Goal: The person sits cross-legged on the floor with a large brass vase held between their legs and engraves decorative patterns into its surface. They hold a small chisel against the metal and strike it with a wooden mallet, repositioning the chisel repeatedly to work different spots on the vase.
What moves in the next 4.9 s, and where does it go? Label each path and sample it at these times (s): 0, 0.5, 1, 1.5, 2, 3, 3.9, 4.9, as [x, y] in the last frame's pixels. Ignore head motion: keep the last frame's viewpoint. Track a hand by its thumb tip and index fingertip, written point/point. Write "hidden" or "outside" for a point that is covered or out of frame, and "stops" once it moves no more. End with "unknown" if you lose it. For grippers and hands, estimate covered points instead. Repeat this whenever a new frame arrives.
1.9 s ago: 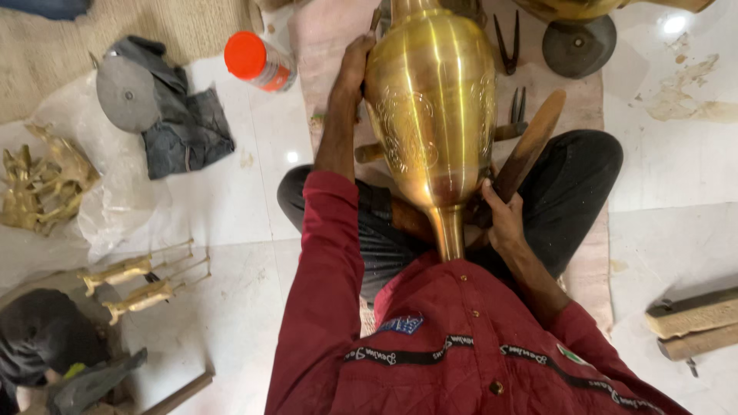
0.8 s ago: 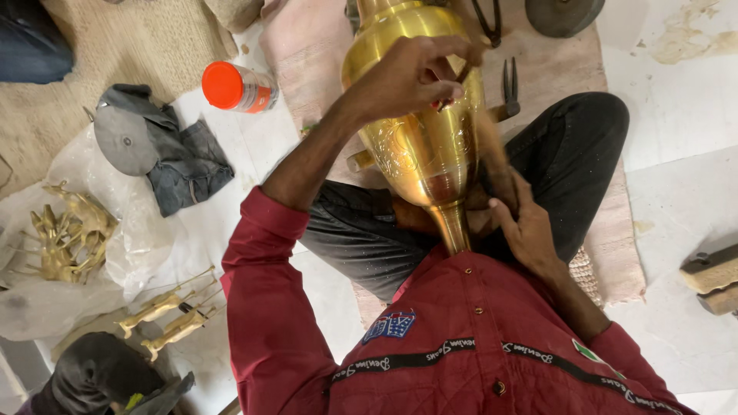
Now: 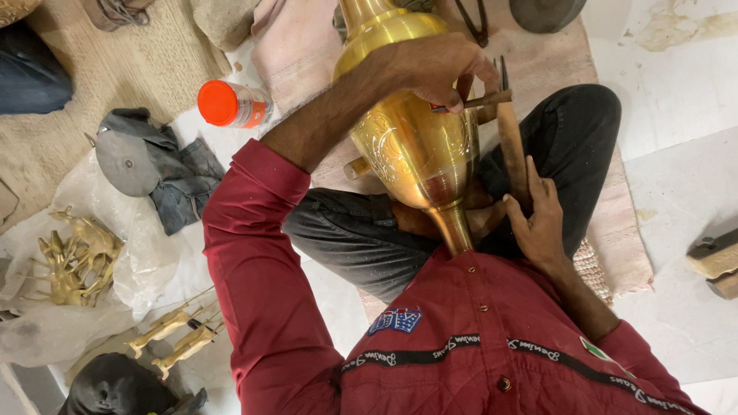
small metal chisel: [484, 101] [486, 101] [487, 103] [491, 93] [491, 84] [489, 77] [488, 74] [480, 66]
flat wooden mallet: [514, 159] [539, 150] [556, 147] [544, 146] [568, 112] [586, 94] [555, 95] [606, 53]
left hand: [456, 109]/[493, 86] [458, 111]/[493, 86] [457, 109]/[483, 100] [461, 102]/[494, 82] [461, 95]/[492, 72] [461, 86]/[494, 64] [458, 86]/[491, 57] [456, 84]/[482, 46]
right hand: [509, 197]/[531, 155] [521, 195]/[550, 155] [527, 184]/[563, 151] [533, 175]/[554, 134] [549, 155]/[583, 108] [556, 139]/[597, 94] [566, 132]/[575, 88] [571, 114]/[605, 62]

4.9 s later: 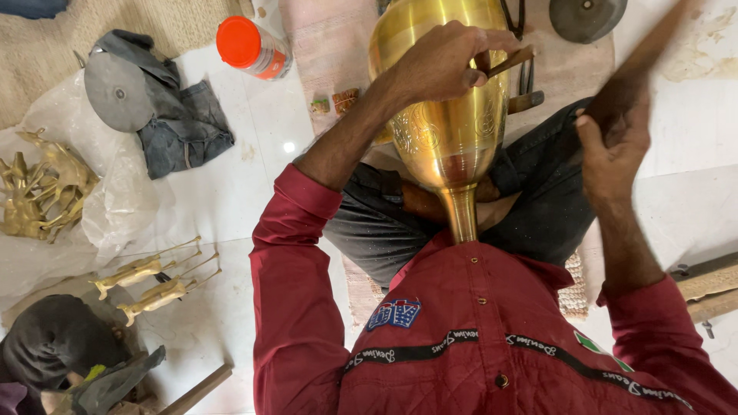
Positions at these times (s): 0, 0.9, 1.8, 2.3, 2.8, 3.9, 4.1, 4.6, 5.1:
small metal chisel: [509, 63] [499, 58] [491, 57] [488, 56] [482, 58] [469, 63] [466, 65] [463, 68] [456, 82]
flat wooden mallet: [632, 71] [629, 54] [620, 41] [615, 41] [603, 30] [587, 24] [582, 24] stops
left hand: [481, 77]/[515, 43] [483, 77]/[510, 34] [473, 74]/[498, 35] [467, 72]/[489, 37] [466, 79]/[483, 39] [460, 86]/[463, 45] [461, 89]/[460, 49] [457, 94]/[458, 54] [453, 104]/[448, 66]
right hand: [587, 126]/[629, 81] [590, 93]/[630, 41] [597, 77]/[611, 47] [590, 70]/[617, 9] [594, 58]/[595, 29] [588, 43]/[559, 14] [568, 37]/outside [563, 40]/outside [568, 47]/outside

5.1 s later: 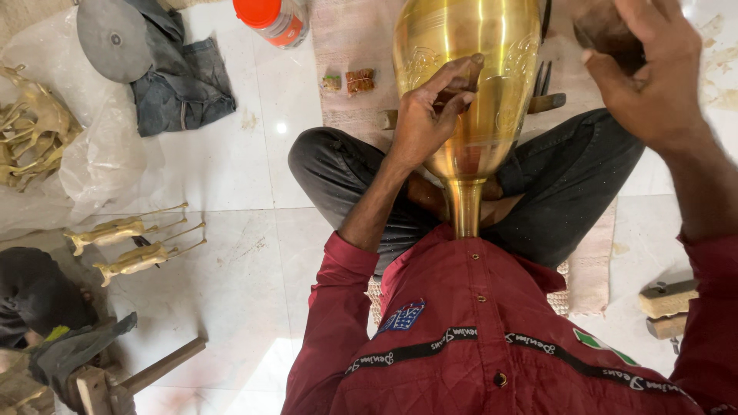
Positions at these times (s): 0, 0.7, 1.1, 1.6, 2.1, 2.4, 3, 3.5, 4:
small metal chisel: [473, 76] [477, 74] [477, 75] [474, 80] [476, 78] [479, 80] [480, 85] [480, 94] [486, 95]
flat wooden mallet: [608, 32] [552, 40] [545, 43] [558, 33] [536, 48] [542, 46] [574, 45] [537, 71] [551, 73]
left hand: [466, 99]/[468, 59] [467, 95]/[476, 57] [466, 98]/[474, 58] [466, 103]/[473, 63] [466, 101]/[471, 61] [469, 103]/[478, 63] [467, 106]/[478, 65] [471, 109]/[483, 74] [473, 115]/[487, 77]
right hand: [593, 54]/outside [602, 53]/[572, 30] [600, 63]/[564, 33] [580, 67]/[591, 15] [573, 80]/[553, 46] [593, 75]/[570, 41] [592, 85]/[590, 37] [584, 87]/[559, 64] [603, 109]/[583, 70]

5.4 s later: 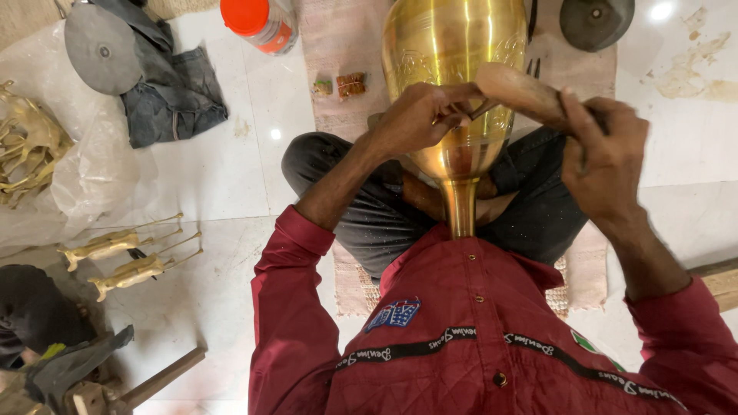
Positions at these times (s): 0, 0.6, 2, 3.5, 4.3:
small metal chisel: [482, 108] [485, 119] [461, 22] [524, 78] [524, 68]
flat wooden mallet: [542, 101] [596, 113] [527, 149] [593, 132] [612, 99]
left hand: [460, 117]/[487, 87] [469, 130]/[494, 101] [456, 48]/[465, 11] [498, 85]/[540, 60] [498, 78]/[539, 48]
right hand: [574, 138]/[564, 98] [569, 147]/[612, 108] [520, 191]/[544, 150] [542, 181]/[586, 151] [574, 146]/[618, 106]

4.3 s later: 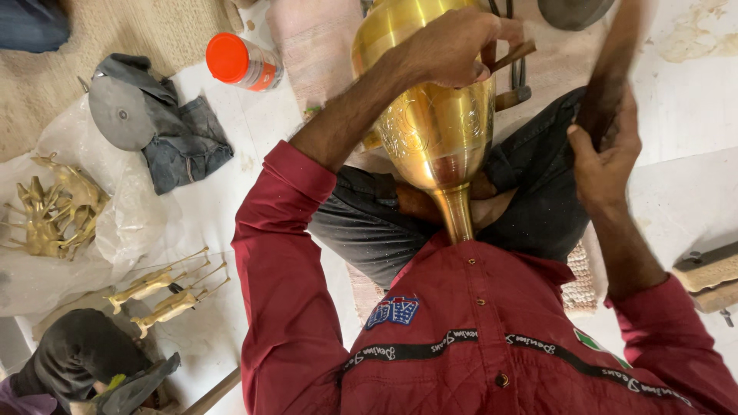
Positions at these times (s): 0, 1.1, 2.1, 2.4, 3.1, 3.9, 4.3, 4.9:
small metal chisel: [511, 58] [486, 39] [450, 57] [446, 70] [447, 67] [433, 117] [408, 93] [445, 73]
flat wooden mallet: [609, 75] [577, 24] [559, 11] [571, 15] [493, 26] [465, 69] [521, 50] [529, 59]
left hand: [486, 72]/[522, 36] [469, 62]/[490, 19] [448, 80]/[441, 42] [451, 90]/[437, 54] [446, 85]/[437, 48] [449, 106]/[435, 88] [429, 94]/[404, 71] [450, 92]/[442, 56]
right hand: [576, 130]/[616, 81] [600, 54]/[596, 10] [592, 24]/[545, 1] [583, 26]/[558, 9] [575, 26]/[531, 10] [539, 60]/[495, 56] [587, 73]/[557, 49] [578, 91]/[564, 62]

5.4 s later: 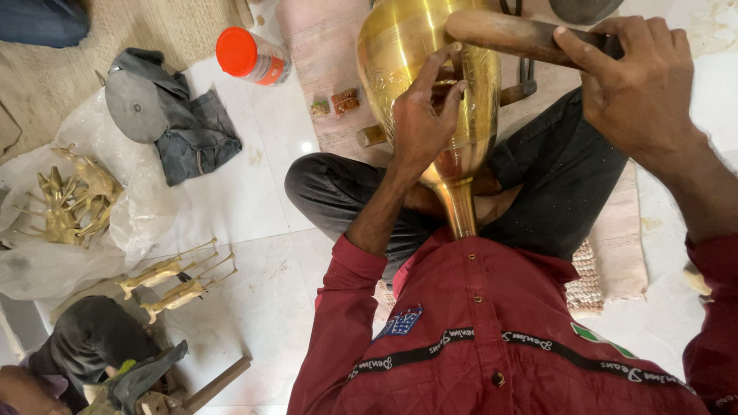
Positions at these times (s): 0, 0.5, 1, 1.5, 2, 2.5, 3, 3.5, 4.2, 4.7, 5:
small metal chisel: [457, 67] [458, 66] [469, 59] [488, 61] [493, 66] [496, 68] [498, 76] [505, 88] [510, 108] [506, 122] [504, 131]
flat wooden mallet: [534, 39] [559, 23] [595, 29] [599, 48] [557, 53] [579, 57] [589, 78] [607, 94] [605, 124] [597, 139] [540, 130]
left hand: [461, 84]/[454, 48] [463, 88]/[452, 49] [466, 81]/[468, 37] [475, 79]/[495, 36] [477, 82]/[496, 43] [480, 84]/[505, 41] [473, 87]/[512, 51] [480, 102]/[518, 66] [482, 111]/[524, 94] [479, 122]/[514, 118] [478, 132]/[505, 133]
right hand: [594, 62]/[569, 40] [596, 54]/[587, 11] [597, 50]/[583, 5] [594, 76]/[611, 20] [589, 96]/[586, 51] [594, 106]/[606, 57] [580, 119]/[605, 71] [563, 149]/[606, 103] [556, 169]/[612, 142] [544, 177]/[596, 154] [522, 180]/[553, 148]

